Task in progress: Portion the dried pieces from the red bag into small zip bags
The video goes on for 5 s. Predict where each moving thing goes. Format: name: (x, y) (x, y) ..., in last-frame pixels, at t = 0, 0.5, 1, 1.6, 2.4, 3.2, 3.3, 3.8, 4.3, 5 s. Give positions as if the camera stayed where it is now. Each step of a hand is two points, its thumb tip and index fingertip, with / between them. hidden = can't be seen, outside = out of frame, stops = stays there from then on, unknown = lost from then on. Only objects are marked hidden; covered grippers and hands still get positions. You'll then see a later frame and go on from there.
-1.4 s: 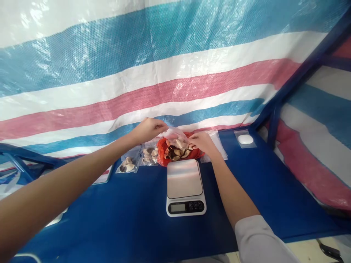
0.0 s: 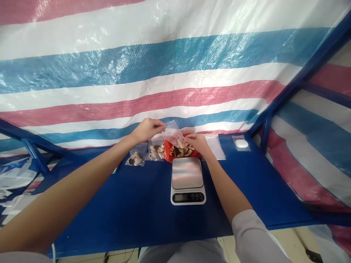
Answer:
small clear zip bag: (172, 134) (175, 135) (168, 133) (170, 140) (181, 147) (182, 152) (182, 153) (185, 153) (197, 147) (209, 153)
left hand: (167, 127)/(165, 131) (168, 130)/(167, 133) (163, 128)/(161, 132) (164, 139)/(164, 140) (173, 148)/(172, 150) (177, 153)/(175, 151) (176, 154)/(174, 152) (183, 155)/(183, 152) (193, 146)/(191, 147) (206, 150)/(202, 153)
right hand: (185, 138)/(184, 141) (187, 139)/(186, 142) (184, 138)/(183, 140) (185, 139)/(185, 139) (192, 149)/(192, 146) (194, 157)/(193, 151) (194, 156)/(194, 151) (194, 155)/(193, 150) (207, 144)/(203, 144) (218, 142)/(218, 142)

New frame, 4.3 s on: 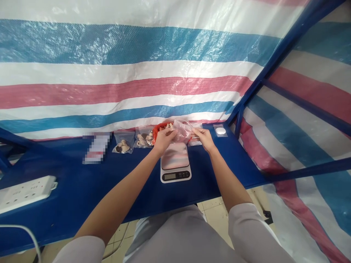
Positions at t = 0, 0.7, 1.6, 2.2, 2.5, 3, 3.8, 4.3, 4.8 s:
small clear zip bag: (183, 132) (193, 138) (199, 132) stops
left hand: (180, 131)/(178, 133) (191, 135)/(188, 138) (203, 151)/(203, 147) (203, 152)/(200, 146) (203, 153)/(200, 145) (201, 153)/(197, 144) (173, 149)/(175, 145) (153, 157)/(153, 150) (155, 158)/(154, 149)
right hand: (192, 129)/(189, 130) (201, 128)/(201, 129) (201, 122)/(202, 122) (203, 124)/(203, 124) (198, 133)/(195, 130) (195, 136)/(192, 132) (194, 147)/(190, 144) (190, 151)/(187, 146) (189, 152)/(187, 145)

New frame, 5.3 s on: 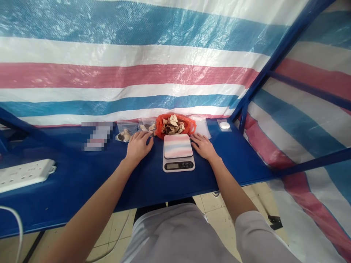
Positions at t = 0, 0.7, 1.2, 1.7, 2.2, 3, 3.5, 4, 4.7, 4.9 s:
small clear zip bag: (147, 126) (147, 126) (147, 126) (148, 126) (146, 127) (164, 130) (164, 136) (170, 138) (168, 140) (167, 141)
left hand: (152, 138)/(153, 134) (151, 135)/(153, 129) (156, 135)/(156, 126) (152, 132)/(154, 131) (141, 124)/(141, 124) (155, 129)/(154, 130) (151, 132)/(148, 131) (169, 134)/(170, 133) (167, 128)/(165, 137) (165, 126)/(163, 137)
right hand: (192, 143)/(189, 137) (192, 143)/(189, 137) (192, 143)/(189, 137) (192, 143)/(189, 137) (194, 142)/(190, 139) (175, 124)/(173, 120) (173, 129)/(173, 126) (169, 127)/(169, 124) (172, 125)/(169, 124) (171, 126)/(168, 124)

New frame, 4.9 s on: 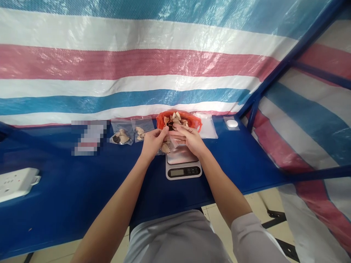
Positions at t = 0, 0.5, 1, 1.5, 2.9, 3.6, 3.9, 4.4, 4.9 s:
small clear zip bag: (170, 144) (167, 145) (166, 145) (167, 146) (166, 144) (164, 143) (163, 143) (165, 140) (168, 133)
left hand: (169, 127)/(166, 139) (167, 130)/(166, 139) (170, 132)/(168, 138) (170, 137)/(169, 139) (168, 131)/(165, 137) (165, 133)/(161, 138) (159, 135)/(153, 136) (164, 141)/(167, 124) (165, 140)/(164, 133)
right hand: (176, 126)/(171, 124) (173, 130)/(170, 128) (167, 138)/(167, 138) (171, 137)/(170, 140) (172, 132)/(171, 135) (173, 137)/(173, 139) (175, 136)/(174, 137) (176, 132)/(173, 133) (180, 123)/(178, 122)

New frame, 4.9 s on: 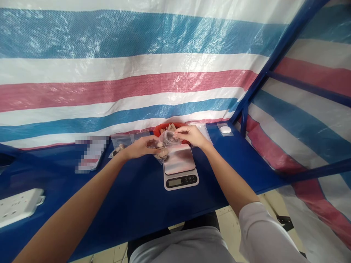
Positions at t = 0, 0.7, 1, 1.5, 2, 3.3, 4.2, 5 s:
small clear zip bag: (165, 145) (168, 122) (169, 122) (172, 122) (173, 124) (171, 123) (169, 121) (169, 119)
left hand: (162, 152)/(161, 145) (159, 126)/(161, 122) (160, 124)/(162, 122) (164, 126)/(166, 126) (169, 123)/(169, 119) (170, 117)/(168, 119) (169, 111)/(165, 116) (166, 115)/(163, 118)
right hand: (174, 135)/(173, 134) (178, 114)/(178, 116) (178, 116)/(177, 116) (177, 119)/(175, 120) (181, 123)/(179, 124) (178, 127)/(176, 131) (179, 127)/(178, 130) (180, 125)/(179, 129)

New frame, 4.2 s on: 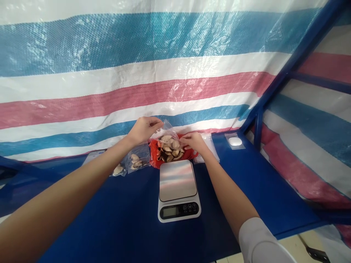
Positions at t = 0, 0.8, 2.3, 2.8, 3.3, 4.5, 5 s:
small clear zip bag: (168, 134) (168, 132) (167, 137) (165, 131) (162, 131) (176, 167) (187, 159)
left hand: (166, 124)/(163, 128) (163, 129)/(161, 132) (163, 132)/(161, 135) (162, 126)/(158, 129) (153, 123)/(151, 126) (164, 167)/(163, 160) (187, 160)/(185, 159)
right hand: (180, 140)/(179, 143) (181, 138)/(181, 142) (179, 140)/(178, 142) (176, 141)/(176, 144) (176, 136)/(177, 137) (191, 161)/(191, 156) (200, 153)/(200, 146)

